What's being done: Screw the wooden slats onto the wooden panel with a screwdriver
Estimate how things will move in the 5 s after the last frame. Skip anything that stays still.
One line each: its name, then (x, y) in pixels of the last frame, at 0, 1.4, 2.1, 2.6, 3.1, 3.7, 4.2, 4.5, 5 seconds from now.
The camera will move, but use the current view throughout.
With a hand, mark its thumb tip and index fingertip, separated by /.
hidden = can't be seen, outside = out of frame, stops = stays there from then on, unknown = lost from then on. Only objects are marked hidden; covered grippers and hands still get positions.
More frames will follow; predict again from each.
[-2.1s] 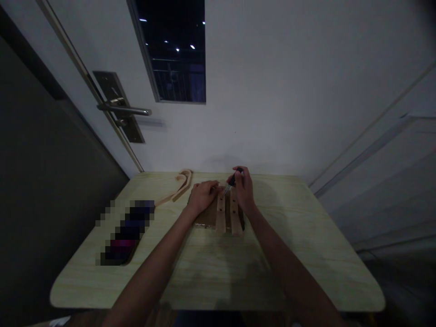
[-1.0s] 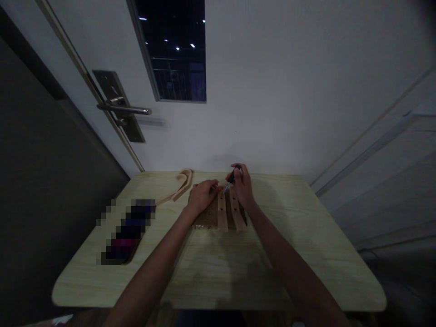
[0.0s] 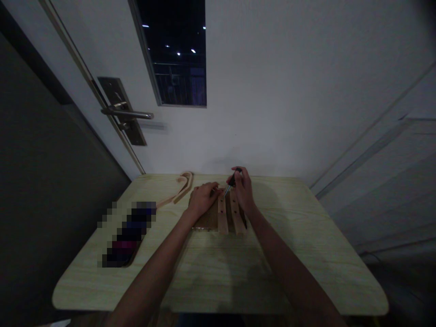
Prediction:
left hand: (220, 191)/(219, 189) (207, 185)/(211, 185) (218, 197)/(224, 198) (216, 196)/(222, 195) (215, 197)/(220, 196) (217, 198)/(222, 198) stops
right hand: (236, 171)/(232, 170) (234, 171)/(235, 172) (233, 181)/(232, 175) (232, 182)/(231, 176) (225, 186)/(224, 181) (225, 186)/(225, 181) (225, 187)/(224, 181) (225, 186)/(225, 181) (230, 184)/(230, 178)

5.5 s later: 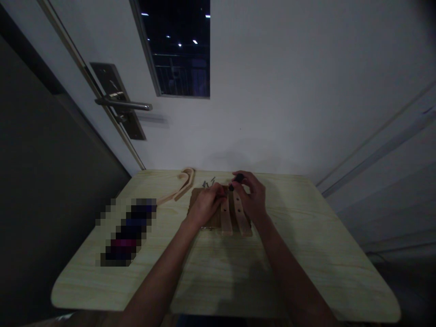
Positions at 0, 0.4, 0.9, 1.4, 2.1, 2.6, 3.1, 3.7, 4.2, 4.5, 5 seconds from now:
left hand: (222, 198)/(223, 196) (221, 198)/(223, 197) (222, 199)/(224, 197) (226, 209)/(227, 198) (226, 209)/(225, 196) (225, 208)/(224, 196) (225, 207)/(224, 197) (225, 207)/(225, 196) (228, 205)/(224, 193) (230, 212)/(228, 195) (227, 210)/(227, 193)

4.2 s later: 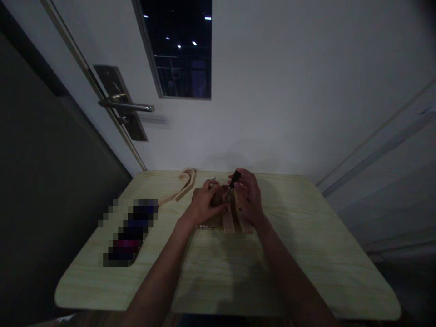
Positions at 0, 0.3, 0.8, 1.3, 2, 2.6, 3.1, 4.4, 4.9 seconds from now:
right hand: (236, 184)/(237, 171) (236, 184)/(238, 171) (235, 185)/(236, 171) (228, 184)/(224, 172) (231, 179)/(224, 175) stops

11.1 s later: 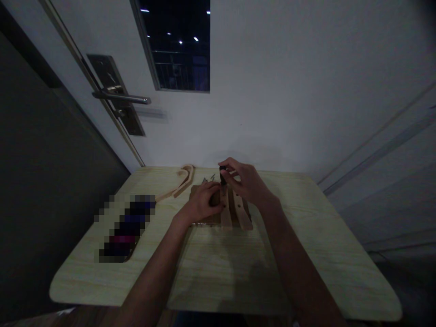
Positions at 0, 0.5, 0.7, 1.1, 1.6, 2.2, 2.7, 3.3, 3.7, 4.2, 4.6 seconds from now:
black-handled screwdriver: (223, 175) (225, 175) (226, 175) (224, 176) (227, 176) (228, 174) (230, 174) (227, 181) (228, 183) (224, 178) (224, 176)
right hand: (221, 174)/(219, 169) (218, 179)/(220, 173) (219, 176)/(223, 171) (222, 180)/(221, 171) (220, 178)/(222, 176) (225, 175)/(218, 165) (230, 175)/(222, 172) (224, 182)/(222, 172) (223, 188)/(221, 173) (220, 180)/(214, 172) (221, 175)/(220, 166)

